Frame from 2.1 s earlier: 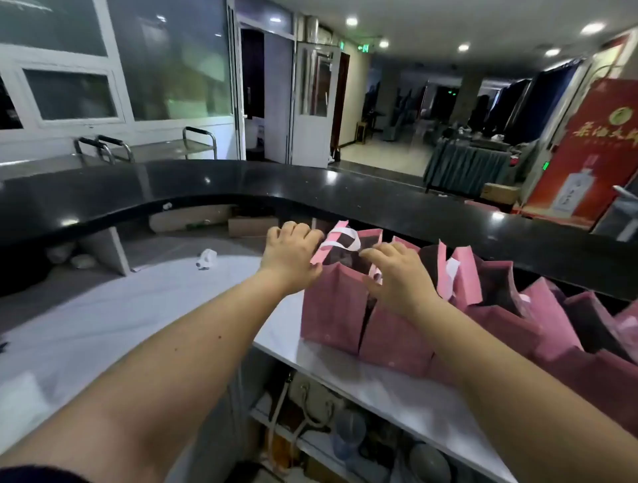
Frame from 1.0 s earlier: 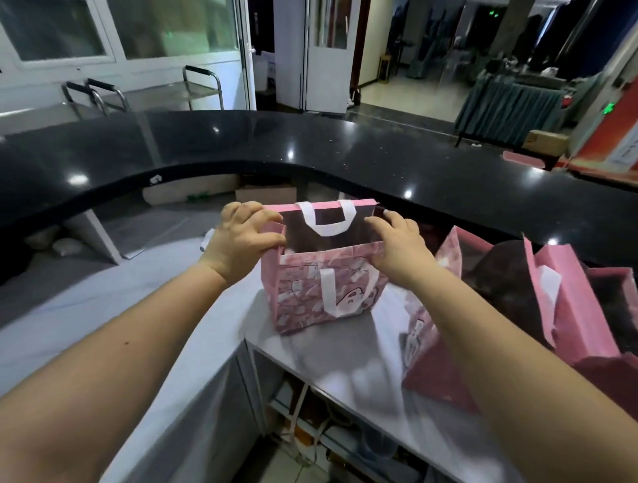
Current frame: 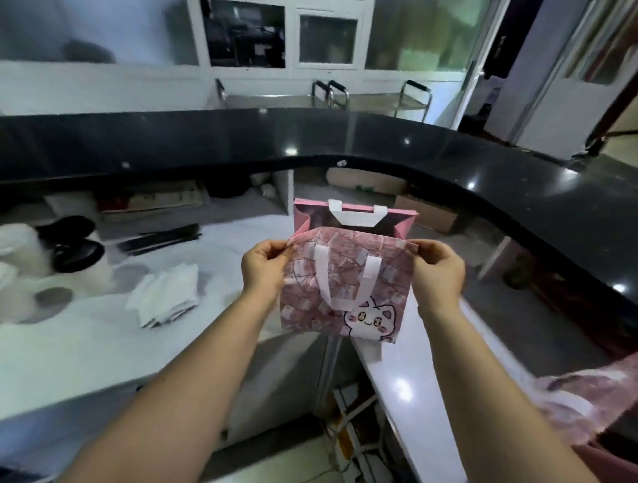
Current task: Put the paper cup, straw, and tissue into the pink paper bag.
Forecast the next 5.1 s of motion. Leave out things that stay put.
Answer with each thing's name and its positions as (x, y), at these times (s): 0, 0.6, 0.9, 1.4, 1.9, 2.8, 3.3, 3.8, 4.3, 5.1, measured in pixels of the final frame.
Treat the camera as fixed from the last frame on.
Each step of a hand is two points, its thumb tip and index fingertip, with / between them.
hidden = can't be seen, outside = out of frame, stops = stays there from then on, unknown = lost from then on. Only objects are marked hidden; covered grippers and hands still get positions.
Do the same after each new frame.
pink cat-print bag with white handles: (347, 277) (251, 237) (271, 228) (268, 234) (278, 236) (278, 236) (278, 236) (278, 236) (277, 243) (266, 249)
white paper cup with white lid: (10, 294) (10, 294) (10, 294) (10, 294) (10, 294) outside outside (147, 126) (240, 146) (247, 185)
left hand: (287, 247)/(284, 244) (172, 217)/(163, 211) (198, 216)/(191, 209) (209, 188)/(201, 175) (80, 248)/(71, 227) outside outside (127, 159)/(126, 133) (237, 189)/(236, 173) (238, 217)/(238, 161)
right hand: (403, 252)/(399, 246) (282, 194)/(271, 189) (296, 196)/(286, 188) (275, 183)/(273, 168) (131, 228)/(123, 210) outside outside (159, 135)/(143, 89) (249, 154)/(239, 115) (258, 215)/(242, 188)

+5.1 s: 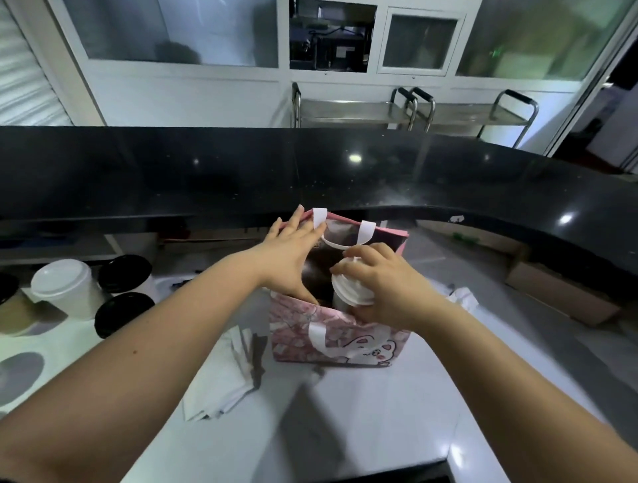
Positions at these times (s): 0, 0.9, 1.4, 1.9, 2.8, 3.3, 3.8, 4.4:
pink cat-print bag with white handles: (337, 314) (340, 301) (341, 304) (337, 298) (342, 293) stops
white paper cup with white lid: (351, 289) (309, 298) (334, 302) stops
white paper cup with black lid: (125, 317) (125, 317) (125, 317) (125, 317) (125, 317) (112, 316) (100, 313) (320, 215)
left hand: (319, 303)/(326, 219) (307, 339)/(311, 232) (305, 340)/(309, 237) (313, 282)/(311, 231) (73, 292)/(75, 260) (39, 359)/(40, 325) (52, 330)/(52, 290) (268, 253)/(267, 210)
right hand: (349, 310)/(330, 266) (313, 318)/(305, 275) (294, 319)/(292, 284) (317, 294)/(309, 267) (117, 288)/(114, 260) (102, 347)/(100, 300) (102, 332)/(85, 281) (310, 234)/(301, 154)

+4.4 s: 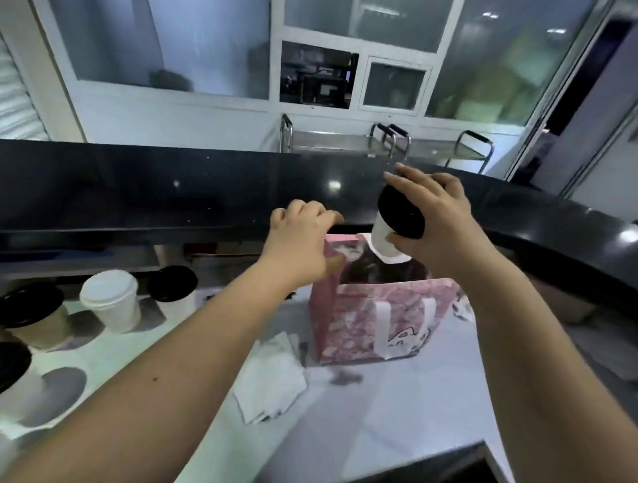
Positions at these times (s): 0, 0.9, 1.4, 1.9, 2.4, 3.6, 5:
pink cat-print bag with white handles: (379, 307) (368, 311) (369, 308) (366, 309) (365, 308) (385, 307) (385, 307)
white paper cup with black lid: (398, 221) (405, 272) (397, 292) (391, 301) hidden hidden hidden
left hand: (348, 254)/(341, 218) (407, 306)/(384, 233) (403, 333)/(394, 244) (401, 324)/(389, 240) (399, 324)/(393, 243) (216, 306)/(217, 279) (199, 337)/(200, 315)
right hand: (391, 236)/(391, 172) (409, 287)/(398, 247) (411, 293)/(394, 266) (397, 314)/(386, 280) (382, 312)/(380, 280) (247, 292)/(233, 285) (260, 303)/(249, 303)

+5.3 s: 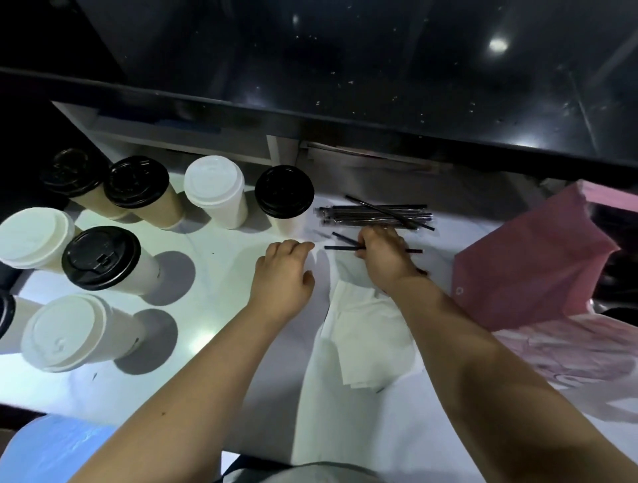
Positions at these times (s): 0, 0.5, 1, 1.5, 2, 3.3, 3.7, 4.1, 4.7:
pink cat-print bag with white handles: (553, 289) (553, 289) (553, 289) (555, 302) (565, 306) outside stops
black wrapped straws: (371, 249) (389, 237) outside outside hidden hidden hidden hidden hidden
white tissue: (371, 339) (371, 339) (371, 339) (371, 339) (371, 339) (371, 339) (356, 313) (352, 320) (394, 303)
left hand: (303, 272)/(307, 242) (304, 262)/(309, 232) (445, 147)/(469, 88) outside outside (345, 366)/(354, 334) (336, 373)/(340, 340) (322, 364)/(324, 328) (352, 310)/(360, 265)
right hand: (368, 249)/(363, 244) (371, 239)/(366, 223) (580, 42)/(550, 86) outside outside (405, 374)/(404, 343) (365, 358)/(382, 322) (350, 343)/(367, 332) (416, 326)/(416, 314)

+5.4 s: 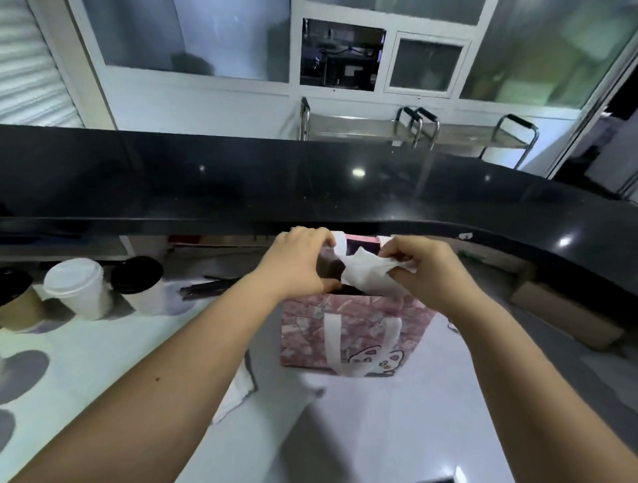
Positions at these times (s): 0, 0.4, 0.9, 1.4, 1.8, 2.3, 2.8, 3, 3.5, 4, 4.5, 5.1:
pink cat-print bag with white handles: (351, 319) (361, 309) (359, 307) (336, 324) (333, 321) (335, 312) (339, 316) (338, 315) (341, 318) (339, 321) (339, 319) (334, 325)
white tissue: (374, 272) (370, 278) (356, 290) hidden hidden hidden hidden hidden hidden hidden hidden hidden
left hand: (340, 283)/(334, 241) (344, 270)/(338, 224) (295, 290)/(280, 266) (279, 297)/(282, 289) (275, 286)/(279, 281) (289, 271)/(287, 262) (288, 278)/(276, 265) (288, 278)/(284, 257) (286, 280)/(288, 275) (289, 276)/(284, 274) (299, 254)/(301, 241) (328, 271)/(330, 271)
right hand: (388, 273)/(377, 260) (383, 267)/(378, 251) (433, 294)/(416, 281) (393, 306)/(389, 303) (397, 295)/(400, 300) (392, 277)/(385, 266) (394, 279)/(401, 273) (397, 278)/(413, 267) (403, 287)/(400, 283) (395, 287)/(394, 281) (392, 257)/(382, 250) (357, 281)/(352, 274)

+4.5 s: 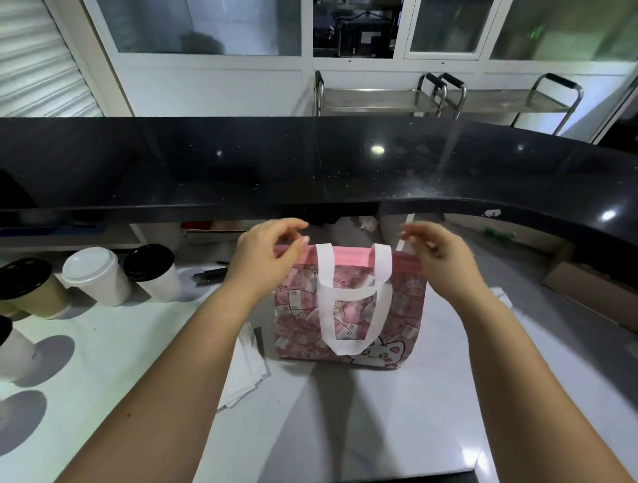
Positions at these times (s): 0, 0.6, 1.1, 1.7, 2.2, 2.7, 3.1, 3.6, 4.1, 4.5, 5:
pink cat-print bag with white handles: (349, 307) (344, 313) (346, 314) (350, 306) (355, 289) (349, 289) (348, 288) (348, 281) (377, 253) (484, 246) hidden
left hand: (305, 239)/(307, 225) (337, 256)/(339, 256) (308, 255)/(310, 253) (296, 248)/(301, 246) (296, 295)/(285, 276) (293, 312)/(292, 309) (289, 325)/(286, 319) (289, 306)/(284, 300) (306, 271)/(305, 265) (391, 221)/(390, 217) unknown
right hand: (407, 239)/(396, 232) (369, 266)/(364, 258) (397, 268)/(386, 259) (417, 260)/(410, 257) (415, 309)/(420, 295) (406, 324)/(410, 317) (403, 330)/(407, 326) (407, 312)/(410, 307) (453, 296)/(458, 292) (615, 338)/(629, 337) unknown

